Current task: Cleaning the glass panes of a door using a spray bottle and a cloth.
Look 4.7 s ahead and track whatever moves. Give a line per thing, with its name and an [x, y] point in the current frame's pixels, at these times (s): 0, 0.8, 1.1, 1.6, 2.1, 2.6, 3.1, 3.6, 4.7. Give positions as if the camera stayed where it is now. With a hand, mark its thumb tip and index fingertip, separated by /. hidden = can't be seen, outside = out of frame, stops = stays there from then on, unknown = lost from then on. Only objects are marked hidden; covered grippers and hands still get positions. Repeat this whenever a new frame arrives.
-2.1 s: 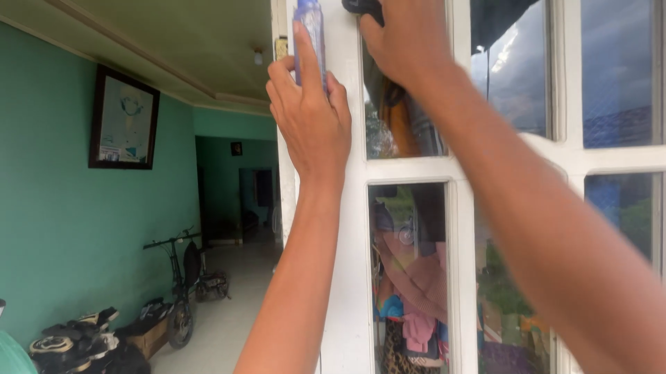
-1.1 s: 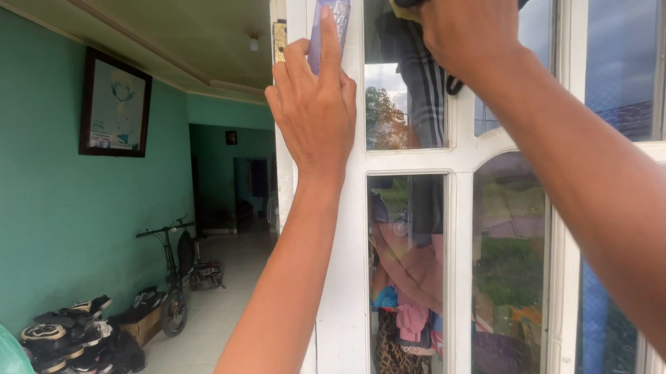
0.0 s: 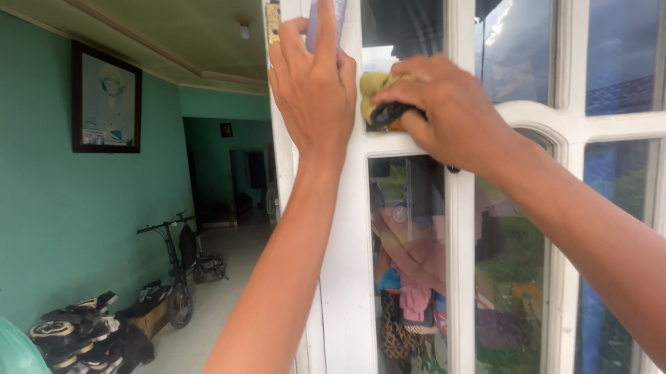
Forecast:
purple spray bottle with blue nozzle: [325, 19] [323, 4] [313, 12] [334, 56] [548, 143] [507, 146] [496, 81] [504, 55] [508, 62]
yellow cloth with black trim: [385, 101] outside outside [428, 103] [518, 122] [409, 77] [368, 35] outside outside
left hand: [334, 53]/outside [324, 57]/outside [316, 56]/outside [344, 98]/[324, 29] [522, 136]/[502, 97] [387, 74]/[378, 52] [366, 35]/[359, 36] outside outside
right hand: [417, 104]/[384, 98] outside outside [439, 115]/[418, 99] [552, 97]/[513, 95] [474, 123]/[470, 92] [466, 70]/[478, 44] [472, 42]/[484, 13] [480, 55]/[488, 30]

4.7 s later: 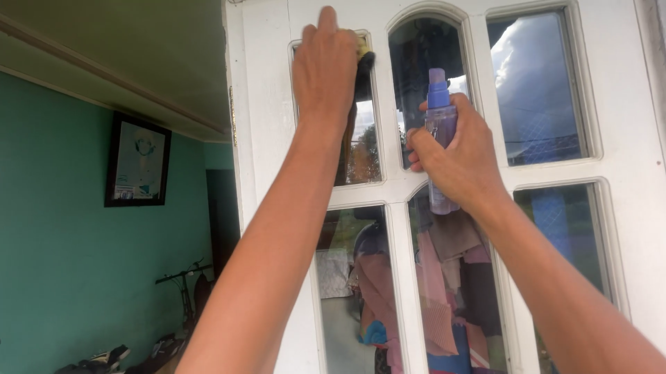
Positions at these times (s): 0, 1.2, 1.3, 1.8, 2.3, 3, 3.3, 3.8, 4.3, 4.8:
purple spray bottle with blue nozzle: [441, 140] [449, 157] [453, 155] [455, 158] [454, 167] [451, 172] [450, 172] [449, 171] [449, 174] [456, 172]
yellow cloth with black trim: [360, 52] [354, 177] [359, 172] [360, 56] [371, 185] [354, 192] [366, 126] [368, 115] [354, 65] [335, 166]
left hand: [341, 49]/[342, 58] [356, 180]/[351, 157] [351, 171]/[344, 149] [349, 52]/[353, 42] [356, 172]/[364, 172] [351, 201]/[361, 179] [359, 136]/[368, 126] [362, 119]/[369, 116] [348, 68]/[355, 62] [330, 161]/[331, 157]
right hand: [414, 136]/[422, 113] [434, 161]/[441, 132] [434, 160]/[441, 134] [435, 162]/[437, 137] [441, 174]/[444, 144] [439, 179]/[444, 154] [435, 179]/[439, 153] [436, 180]/[443, 151] stops

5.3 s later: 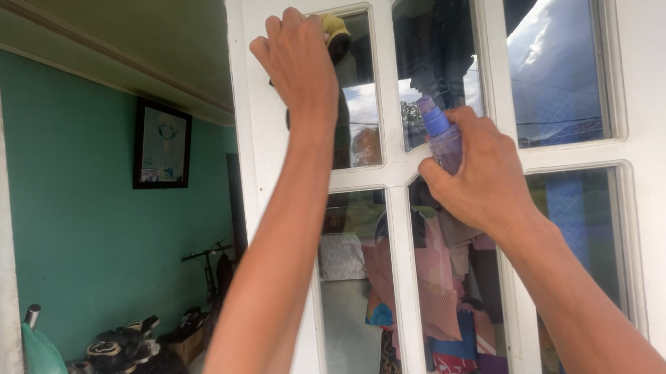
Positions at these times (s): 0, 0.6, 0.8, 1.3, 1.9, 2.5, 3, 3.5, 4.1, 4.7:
purple spray bottle with blue nozzle: [447, 154] [457, 147] [459, 148] [466, 151] [468, 159] [482, 156] [565, 234] outside outside outside
yellow cloth with black trim: [333, 36] [378, 152] [382, 132] [352, 34] [361, 157] [398, 165] [379, 196] outside outside outside
left hand: [324, 31]/[321, 32] [386, 141]/[386, 137] [383, 136]/[391, 123] [342, 27]/[345, 18] [368, 161]/[371, 153] [391, 166]/[401, 160] [351, 198]/[378, 187] outside outside outside
right hand: [434, 162]/[442, 128] [441, 156]/[453, 125] [444, 159]/[456, 124] [453, 160]/[458, 131] [457, 170]/[466, 130] [468, 165]/[480, 132] [533, 241]/[531, 199] outside outside outside

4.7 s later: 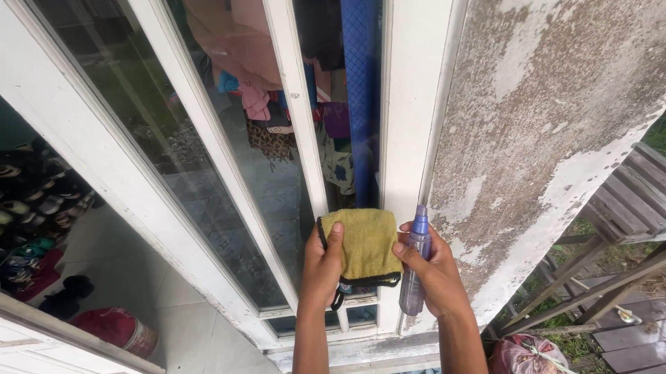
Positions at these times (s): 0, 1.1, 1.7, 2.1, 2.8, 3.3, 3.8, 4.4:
purple spray bottle with blue nozzle: [415, 262] [345, 206] outside outside outside outside outside outside
yellow cloth with black trim: [361, 247] [377, 268] outside outside outside outside outside outside
left hand: [336, 226]/[348, 226] [367, 248]/[364, 234] [45, 38]/[43, 71] outside outside outside outside outside
right hand: [397, 247]/[402, 229] [367, 212]/[354, 184] outside outside outside outside outside outside

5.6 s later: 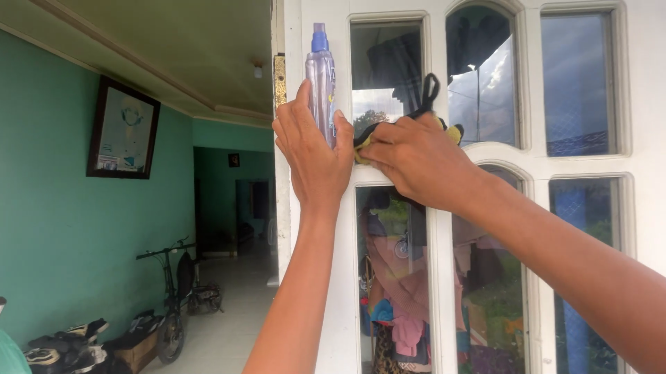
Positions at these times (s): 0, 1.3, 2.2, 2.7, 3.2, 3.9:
purple spray bottle with blue nozzle: [321, 87] [336, 96] [333, 100] [334, 90] stops
yellow cloth with black trim: [401, 137] [414, 138] [416, 136] [479, 97] [457, 34] [417, 43]
left hand: [336, 113]/[307, 79] [349, 124]/[321, 88] [350, 113]/[317, 80] stops
right hand: [373, 158]/[375, 160] [404, 144]/[403, 144] [412, 143]/[395, 147] [427, 105]/[433, 104] [418, 32]/[415, 28] [380, 38]/[378, 35]

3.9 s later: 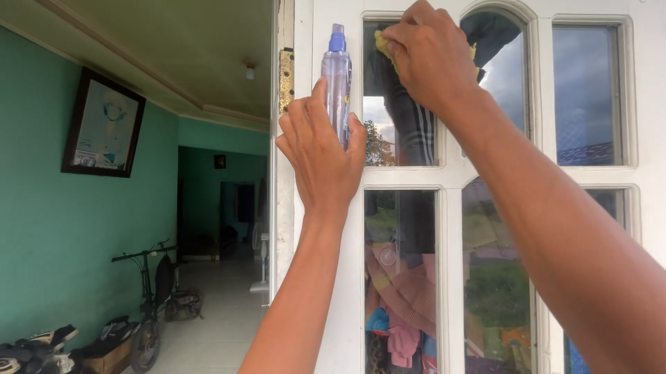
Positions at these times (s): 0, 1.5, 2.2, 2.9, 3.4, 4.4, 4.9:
purple spray bottle with blue nozzle: [336, 88] [334, 84] [336, 84] [340, 78] [338, 95] [450, 131] [357, 46]
yellow cloth with black trim: [421, 50] [492, 125] [459, 122] [417, 144] [463, 160] [498, 207] [398, 115]
left hand: [351, 119]/[322, 78] [349, 110]/[323, 77] [351, 115]/[322, 76] [354, 116]/[329, 73] [352, 108]/[317, 77] [468, 197]/[430, 115] [358, 105]/[342, 29]
right hand: [384, 43]/[383, 39] [441, 124]/[445, 129] [427, 117]/[433, 123] [398, 147]/[392, 151] [452, 156]/[444, 148] [513, 191]/[489, 158] [406, 97]/[419, 41]

